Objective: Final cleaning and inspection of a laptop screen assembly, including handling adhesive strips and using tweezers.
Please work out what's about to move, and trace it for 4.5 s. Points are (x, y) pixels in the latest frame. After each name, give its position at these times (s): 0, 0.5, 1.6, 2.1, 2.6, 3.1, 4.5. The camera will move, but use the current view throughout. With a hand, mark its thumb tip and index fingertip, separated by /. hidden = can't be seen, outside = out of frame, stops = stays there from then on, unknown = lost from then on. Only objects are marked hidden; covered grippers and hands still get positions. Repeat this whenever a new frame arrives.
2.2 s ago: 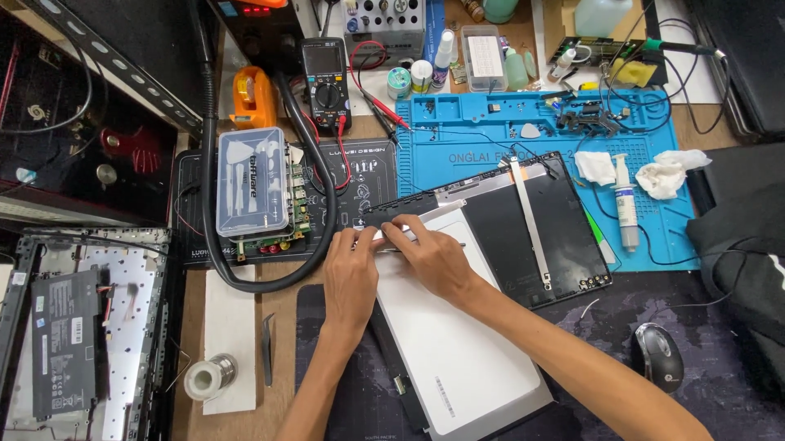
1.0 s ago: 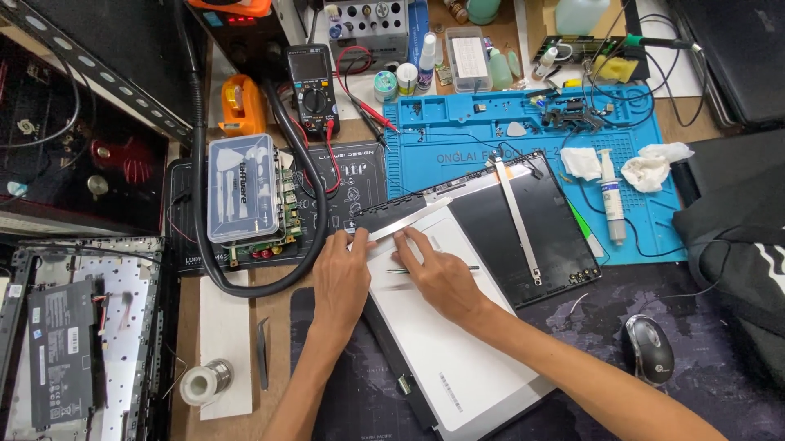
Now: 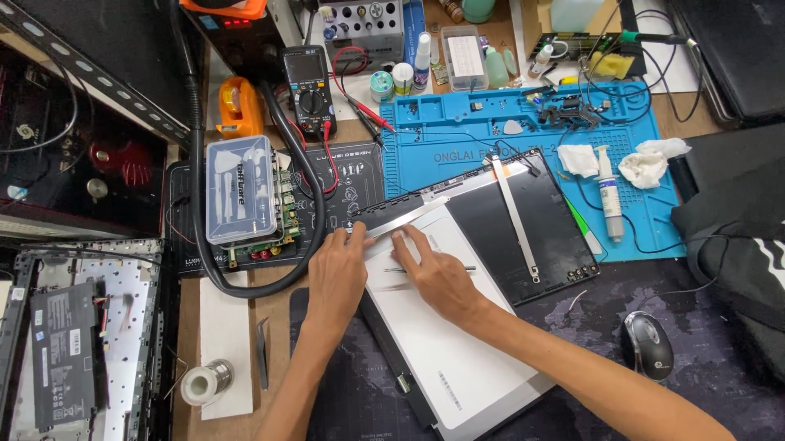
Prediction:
thin metal bracket strip with adhesive: (404, 219) (402, 174) (438, 218) (423, 233) (419, 243) (418, 240) (381, 225)
black tweezers: (430, 269) (431, 268) (514, 217) (547, 231) (546, 250) (544, 256) (481, 301)
left hand: (372, 240)/(361, 237) (364, 218)/(365, 222) (375, 261)/(383, 235) (349, 257)/(341, 242) (356, 259)/(333, 252) (353, 258)/(328, 256) (383, 237)/(391, 229)
right hand: (413, 261)/(395, 240) (414, 259)/(396, 239) (485, 191)/(480, 186) (503, 213)/(508, 210) (507, 222)/(505, 227) (501, 222)/(503, 226) (441, 295)/(459, 287)

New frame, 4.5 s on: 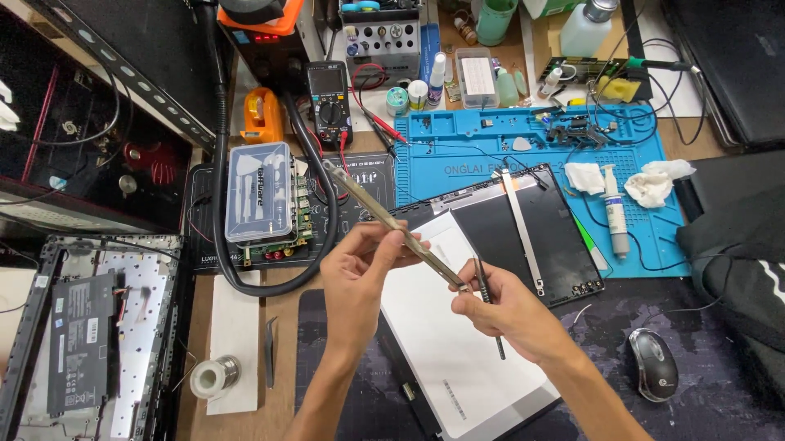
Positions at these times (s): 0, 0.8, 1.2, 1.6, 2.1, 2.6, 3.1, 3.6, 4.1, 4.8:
thin metal bracket strip with adhesive: (396, 227) (406, 240) (412, 238) (409, 238) (403, 235) (406, 244) (404, 239) (402, 228) stops
black tweezers: (489, 306) (455, 268) (456, 266) (453, 262) (447, 270) (446, 280) (447, 279) (446, 275) (448, 273) (450, 283)
left hand: (399, 236)/(407, 229) (408, 242)/(413, 240) (415, 243)/(419, 231) (410, 240)/(416, 235) (404, 237)/(410, 234) (407, 244)/(411, 240) (407, 235)/(401, 245) (405, 224)/(405, 234) (403, 223)/(410, 222) (404, 224)/(411, 222)
right hand: (450, 298)/(467, 292) (464, 281)/(450, 254) (457, 269)/(442, 259) (448, 268)/(444, 258) (443, 275)/(444, 265) (452, 280)/(454, 283) (447, 286)/(443, 271) (448, 285)/(446, 271) (448, 274)/(447, 275) (451, 283)/(455, 281)

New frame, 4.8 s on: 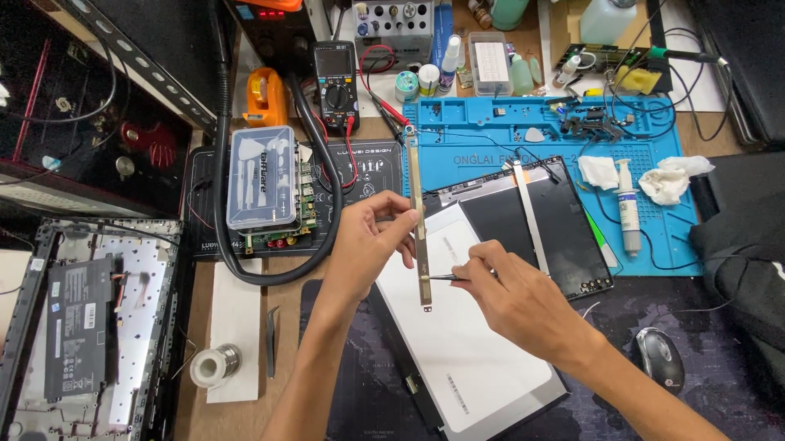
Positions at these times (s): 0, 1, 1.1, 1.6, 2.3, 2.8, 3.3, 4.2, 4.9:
thin metal bracket strip with adhesive: (418, 219) (416, 208) (418, 208) (419, 198) (428, 218) (441, 239) (437, 248) (437, 248) (436, 240)
black tweezers: (460, 278) (464, 275) (465, 278) (467, 271) (478, 255) (484, 278) (486, 302) (564, 231) (511, 256)
left hand: (415, 216)/(421, 214) (414, 203)/(420, 204) (415, 202)/(420, 203) (417, 192)/(422, 194) (421, 228)/(423, 224) (464, 280)/(450, 288) (462, 315)/(448, 319) (421, 246)/(413, 252) (433, 239)/(429, 224)
right hand: (461, 279)/(465, 276) (458, 278)/(464, 275) (463, 276)/(469, 278) (462, 272)/(467, 271) (474, 261)/(473, 254) (481, 287)/(481, 276) (492, 310)/(498, 303) (567, 247)/(563, 230) (507, 266)/(508, 246)

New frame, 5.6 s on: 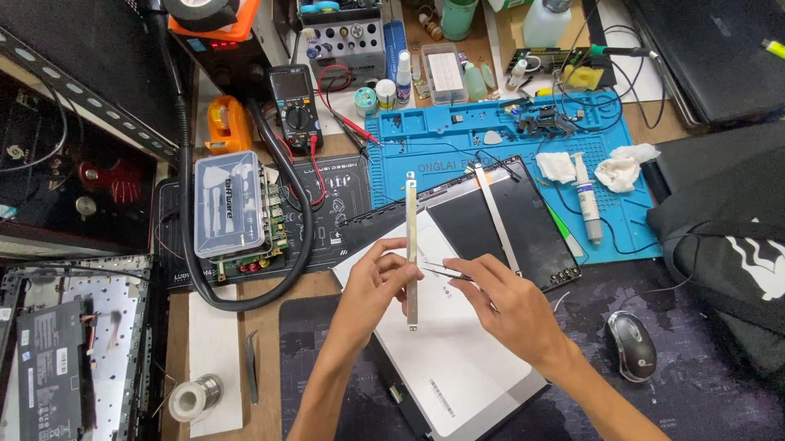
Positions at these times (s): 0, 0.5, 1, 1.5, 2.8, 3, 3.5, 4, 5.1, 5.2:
thin metal bracket strip with adhesive: (412, 251) (416, 250) (421, 251) (414, 254) (420, 268) (421, 269) (419, 276) (412, 269) (408, 294) (407, 293)
black tweezers: (456, 274) (456, 265) (456, 261) (452, 258) (452, 255) (459, 257) (459, 254) (452, 253) (447, 258) (449, 260)
left hand: (416, 264)/(414, 245) (423, 285)/(417, 242) (425, 287)/(422, 246) (418, 287)/(418, 246) (423, 300)/(424, 263) (426, 302)/(426, 266) (424, 286)/(425, 273) (415, 273)/(425, 271) (409, 283)/(424, 257) (410, 284)/(426, 257)
right hand: (455, 288)/(445, 263) (464, 279)/(452, 253) (473, 266)/(452, 251) (455, 266)/(450, 253) (454, 260)/(457, 260) (452, 268)/(457, 253) (453, 265)/(457, 253) (449, 259)/(450, 253) (440, 267)/(442, 254) (441, 272)/(444, 253)

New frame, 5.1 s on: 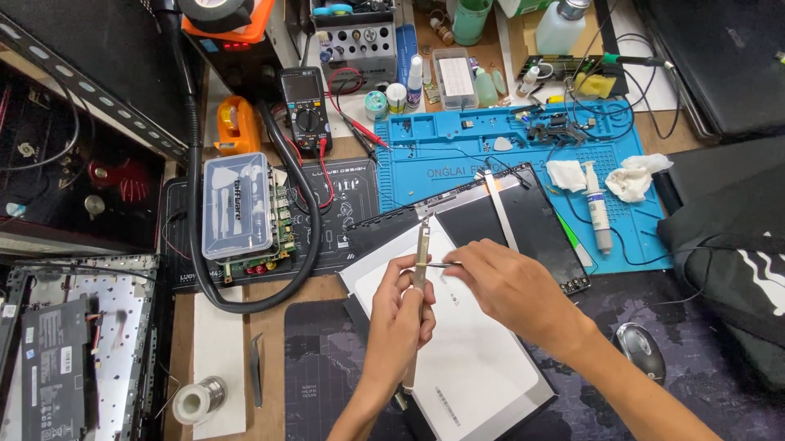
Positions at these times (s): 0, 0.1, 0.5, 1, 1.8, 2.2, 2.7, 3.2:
thin metal bracket strip with adhesive: (417, 301) (416, 301) (418, 301) (416, 301) (420, 280) (425, 262) (416, 286) (416, 286)
black tweezers: (456, 266) (458, 268) (458, 265) (460, 261) (471, 266) (464, 282) (457, 322) (472, 341)
left hand: (417, 290)/(433, 264) (419, 291)/(435, 264) (421, 295)/(433, 270) (418, 292)/(432, 268) (421, 274)/(424, 261) (450, 294)/(448, 282) (441, 331)/(423, 338) (433, 351)/(431, 367)
right hand: (449, 274)/(451, 262) (450, 280)/(453, 260) (446, 282)/(446, 249) (447, 280)/(449, 249) (460, 274)/(463, 262) (461, 292)/(458, 281) (461, 328)/(468, 322) (484, 341)/(490, 340)

